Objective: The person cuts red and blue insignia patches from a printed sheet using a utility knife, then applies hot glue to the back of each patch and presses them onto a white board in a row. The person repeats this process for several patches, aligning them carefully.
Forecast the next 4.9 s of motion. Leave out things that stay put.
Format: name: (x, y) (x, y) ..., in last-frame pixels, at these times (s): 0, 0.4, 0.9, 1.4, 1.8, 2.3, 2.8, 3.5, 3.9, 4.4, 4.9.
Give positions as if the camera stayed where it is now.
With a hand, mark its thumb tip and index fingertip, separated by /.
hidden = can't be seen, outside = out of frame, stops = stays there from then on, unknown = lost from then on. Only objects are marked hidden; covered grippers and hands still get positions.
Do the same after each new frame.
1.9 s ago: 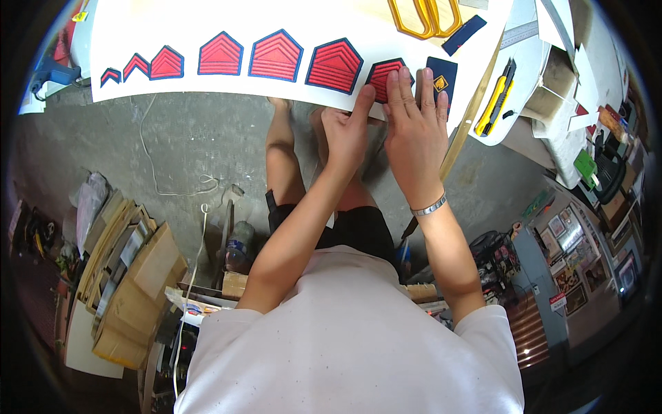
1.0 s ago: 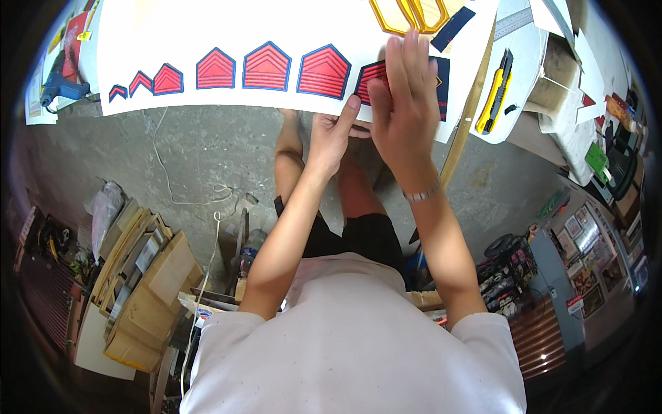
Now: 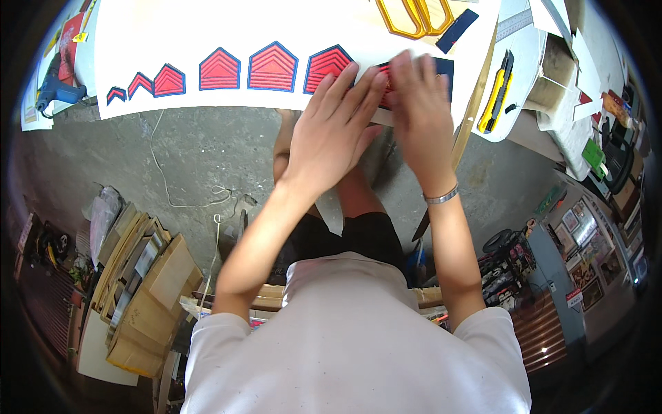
left hand: (374, 129)/(376, 84) (368, 124)/(376, 75) (373, 155)/(373, 109) (301, 92)/(319, 86) (296, 128)/(303, 122) (206, 179)/(209, 181) (192, 112)/(197, 117) (312, 133)/(314, 106) (352, 122)/(371, 72) (349, 118)/(361, 72) (340, 115)/(357, 70)
right hand: (396, 94)/(402, 60) (388, 114)/(389, 81) (395, 105)/(411, 69) (328, 36)/outside (407, 33)/(434, 2) (339, 139)/(357, 109) (332, 114)/(372, 82) (336, 131)/(364, 97) (372, 95)/(383, 63) (362, 121)/(377, 90) (355, 120)/(367, 89)

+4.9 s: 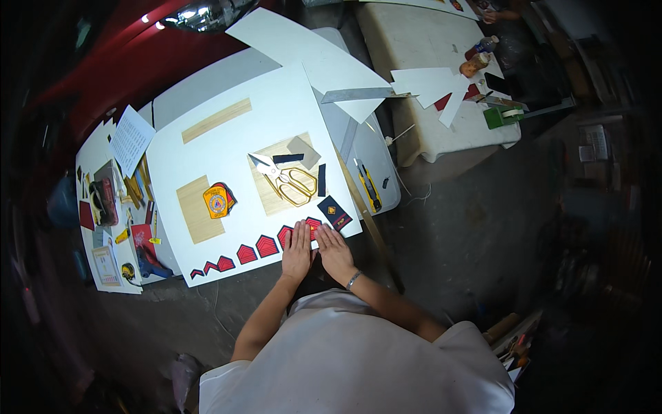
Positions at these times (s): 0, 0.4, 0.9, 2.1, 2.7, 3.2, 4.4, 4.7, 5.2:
navy PNP patch: (334, 212) (334, 212) (334, 211) (332, 213) (332, 215) (331, 215) (333, 213) (336, 225) (320, 292)
left hand: (314, 251)/(306, 225) (316, 258)/(311, 230) (275, 311)/(271, 308) (331, 228)/(325, 206) unknown
right hand: (321, 249)/(318, 231) (325, 241)/(322, 223) (341, 212)/(353, 197) (353, 221)/(348, 209) (346, 222)/(340, 208) (342, 215)/(334, 200) (338, 224)/(350, 216) (343, 226)/(349, 222) (337, 287)/(336, 278)

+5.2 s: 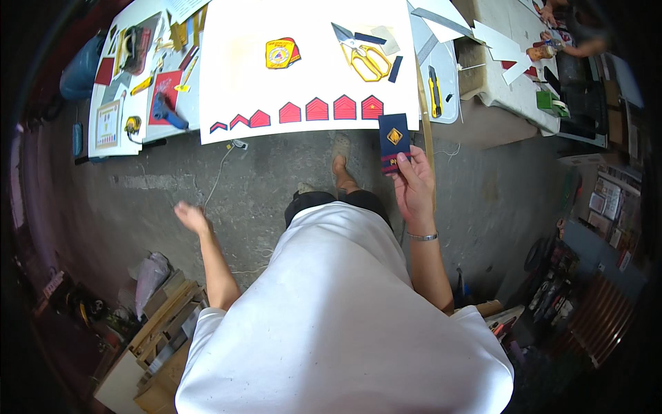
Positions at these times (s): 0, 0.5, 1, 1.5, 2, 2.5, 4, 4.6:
navy PNP patch: (394, 143) (301, 182) (254, 221) (262, 199) (281, 163) (284, 154) (123, 246) (117, 213)
blue hot glue gun: (168, 112) (168, 112) (168, 112) (168, 112) (168, 112) (168, 112) (168, 112) (189, 95)
left hand: (182, 203)/(188, 204) (270, 280)/(272, 276) (261, 224)/(265, 226) (269, 204)/(275, 206) (287, 171)/(294, 179) (284, 167)/(285, 163) (126, 246)/(125, 222) (113, 220)/(116, 196)
right hand: (402, 154)/(402, 146) (316, 202)/(321, 180) (294, 224)/(288, 211) (302, 218)/(304, 216) (385, 123)/(384, 137) (314, 144)/(312, 144) (147, 245)/(135, 244) (191, 116)/(204, 92)

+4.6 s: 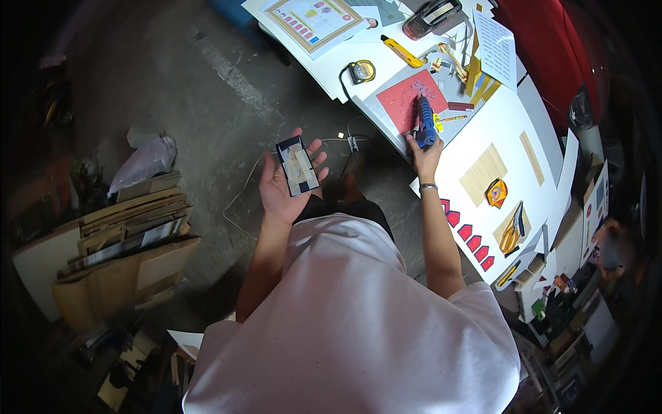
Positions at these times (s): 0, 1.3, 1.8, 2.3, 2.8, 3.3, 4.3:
navy PNP patch: (297, 166) (347, 95) (360, 75) (390, 44) stops
blue hot glue gun: (425, 122) (453, 149) (433, 146) (423, 146) (415, 134) (419, 139) (424, 147)
left hand: (266, 153)/(297, 133) (334, 79)/(356, 82) (358, 61)/(365, 72) (453, 79)/(455, 73) (452, 61)/(456, 46) (466, 74)/(463, 64) (401, 81)/(414, 78)
right hand: (409, 139)/(433, 134) (439, 165)/(429, 149) (418, 151)/(415, 151) (408, 147)/(407, 152) (411, 144)/(415, 146) (415, 148)/(418, 151) (411, 149)/(409, 145)

